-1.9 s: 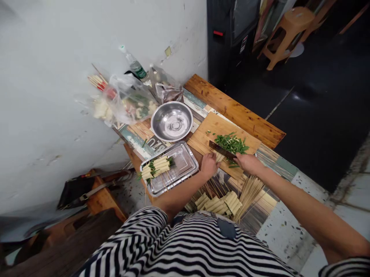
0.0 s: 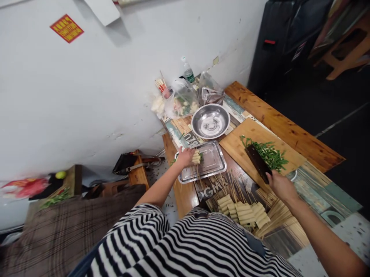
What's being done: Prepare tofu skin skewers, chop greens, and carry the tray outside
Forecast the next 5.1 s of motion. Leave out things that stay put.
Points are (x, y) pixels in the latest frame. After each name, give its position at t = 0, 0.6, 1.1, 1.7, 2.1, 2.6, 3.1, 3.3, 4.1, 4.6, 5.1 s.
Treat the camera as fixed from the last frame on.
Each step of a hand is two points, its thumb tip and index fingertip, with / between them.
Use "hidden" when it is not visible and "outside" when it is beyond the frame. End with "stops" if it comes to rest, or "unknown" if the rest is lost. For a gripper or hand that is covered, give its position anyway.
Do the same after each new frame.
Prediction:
dark cleaver: (258, 162) (260, 161) (276, 157) (268, 156) (268, 155) (268, 156) (264, 153) (274, 153) (280, 161) (268, 160) (269, 160)
bunch of tofu skin skewers: (195, 158) (206, 151) (258, 156) (259, 157) (259, 157) (258, 158) (257, 158) (256, 154) (258, 163) stops
left hand: (195, 163)/(196, 151) (209, 159)/(207, 149) (257, 165)/(252, 157) (263, 161)/(252, 156) (261, 160)/(254, 157) (260, 161)/(253, 157) (260, 162)/(253, 156) (256, 161)/(256, 145) (253, 161)/(261, 160) (258, 168)/(254, 156) (259, 167)/(255, 157)
right hand: (267, 174)/(271, 177) (270, 171)/(272, 174) (285, 171)/(288, 174) (278, 172)/(281, 175) (279, 171)/(283, 174) (279, 171)/(281, 173) (272, 168)/(274, 170) (283, 167)/(284, 170) (290, 177)/(293, 180) (280, 177)/(284, 178) (280, 174)/(284, 177)

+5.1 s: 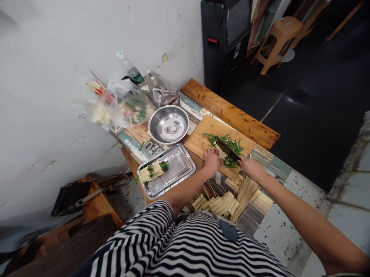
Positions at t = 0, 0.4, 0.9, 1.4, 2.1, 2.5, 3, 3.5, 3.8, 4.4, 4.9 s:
dark cleaver: (228, 151) (224, 149) (234, 147) (226, 156) (226, 154) (227, 153) (230, 151) (221, 149) (221, 149) (218, 147) (237, 143)
bunch of tofu skin skewers: (221, 154) (220, 153) (214, 167) (221, 206) (218, 204) stops
bunch of tofu skin skewers: (156, 168) (156, 168) (156, 168) (156, 168) (156, 169) (157, 168) (208, 151) (215, 150) (214, 150) (214, 150) (220, 145)
left hand: (223, 159)/(218, 151) (222, 159)/(218, 150) (216, 177)/(212, 159) (224, 220)/(222, 196) (149, 178)/(147, 161) (147, 181)/(151, 167) (211, 158)/(203, 152) (216, 155)/(209, 152) (216, 153)/(209, 153) (216, 156)/(211, 152) (218, 152)/(223, 148)
right hand: (238, 162)/(242, 162) (233, 160)/(237, 160) (243, 160)/(246, 161) (234, 165)/(238, 165) (233, 162)/(237, 163) (234, 162)/(238, 163) (237, 159)/(239, 161) (230, 160)/(233, 162) (230, 160)/(234, 162) (225, 156)/(229, 156) (244, 153)/(245, 155)

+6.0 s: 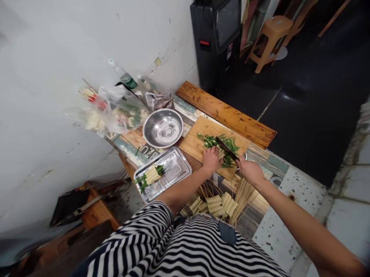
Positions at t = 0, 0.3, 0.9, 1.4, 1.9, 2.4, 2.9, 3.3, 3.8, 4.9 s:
dark cleaver: (227, 149) (226, 149) (221, 147) (227, 149) (223, 153) (221, 153) (224, 155) (220, 156) (222, 154) (215, 153)
bunch of tofu skin skewers: (220, 154) (219, 154) (217, 153) (207, 184) (199, 199) (199, 199) (198, 199) (195, 200) stops
bunch of tofu skin skewers: (152, 175) (152, 175) (152, 175) (152, 175) (152, 175) (152, 175) (152, 175) (155, 172) (168, 166) (207, 153)
left hand: (222, 158)/(219, 148) (222, 159)/(218, 149) (219, 160)/(218, 149) (210, 192)/(208, 172) (201, 207)/(201, 187) (200, 208)/(200, 190) (192, 203)/(193, 186) (158, 178)/(154, 167) (174, 170)/(168, 158) (212, 157)/(204, 153)
right hand: (236, 162)/(240, 162) (235, 161)/(239, 162) (230, 158)/(233, 159) (235, 161)/(238, 161) (231, 164)/(235, 163) (229, 164)/(233, 165) (229, 164)/(234, 166) (227, 166)/(231, 166) (229, 162)/(233, 163) (223, 163)/(227, 164)

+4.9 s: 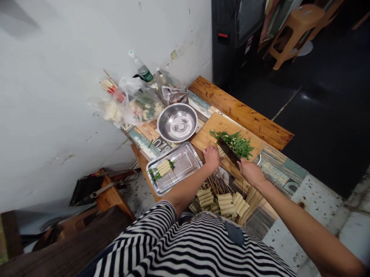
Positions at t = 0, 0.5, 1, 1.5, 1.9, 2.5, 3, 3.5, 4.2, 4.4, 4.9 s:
dark cleaver: (229, 152) (223, 146) (248, 143) (234, 151) (228, 156) (227, 157) (228, 155) (227, 155) (241, 143) (242, 149) (235, 159)
bunch of tofu skin skewers: (220, 152) (220, 151) (224, 144) (220, 157) (220, 158) (220, 160) (221, 159) (221, 158) (222, 165) (247, 193) (237, 190)
left hand: (225, 155)/(217, 151) (224, 155)/(217, 151) (219, 152)/(228, 144) (216, 165)/(224, 166) (219, 163)/(217, 155) (222, 165)/(218, 155) (221, 165)/(219, 156) (221, 165)/(218, 157) (226, 176)/(220, 155) (246, 199)/(243, 175) (202, 173)/(204, 165)
right hand: (237, 162)/(241, 165) (232, 157)/(236, 158) (254, 155)/(255, 157) (243, 164)/(246, 165) (239, 169)/(242, 170) (239, 168)/(242, 168) (239, 168)/(242, 168) (238, 167)/(242, 167) (248, 157)/(250, 158) (251, 162)/(253, 162) (245, 169)/(249, 169)

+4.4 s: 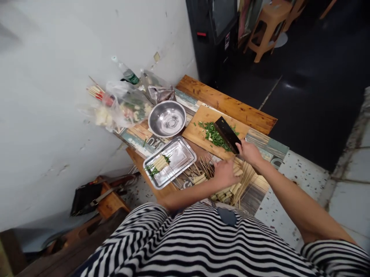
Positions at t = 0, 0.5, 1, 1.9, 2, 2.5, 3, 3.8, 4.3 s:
dark cleaver: (228, 134) (223, 144) (216, 140) (216, 138) (216, 139) (217, 138) (215, 136) (231, 132) (218, 140)
bunch of tofu skin skewers: (160, 163) (160, 163) (163, 160) (210, 141) (210, 142) (211, 141) (212, 143) stops
left hand: (236, 176)/(231, 156) (195, 161)/(196, 154) (164, 166)/(161, 158) (213, 142)/(206, 142) (214, 142)/(206, 143) (214, 143)/(208, 144) (214, 147)/(208, 141) (211, 153)/(216, 153) (215, 149)/(207, 140)
right hand: (237, 143)/(239, 144) (233, 151)/(237, 152) (225, 146)/(229, 148) (225, 147)/(229, 148) (225, 147)/(229, 149) (227, 146)/(231, 147) (224, 142)/(227, 143) (238, 142)/(240, 144) (229, 148)/(232, 148)

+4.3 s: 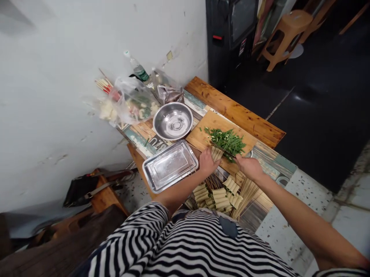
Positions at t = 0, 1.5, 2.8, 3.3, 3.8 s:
dark cleaver: (224, 152) (241, 153) (265, 165) (263, 169) (263, 169)
bunch of tofu skin skewers: (216, 154) (210, 190) (205, 196) stops
left hand: (219, 160)/(211, 149) (209, 198)/(211, 180) (185, 182)/(196, 172) (197, 181)/(208, 181) (197, 183)/(203, 185)
right hand: (234, 161)/(238, 161) (247, 167)/(251, 167) (264, 180)/(273, 174) (260, 201)/(269, 194) (247, 216)/(248, 207)

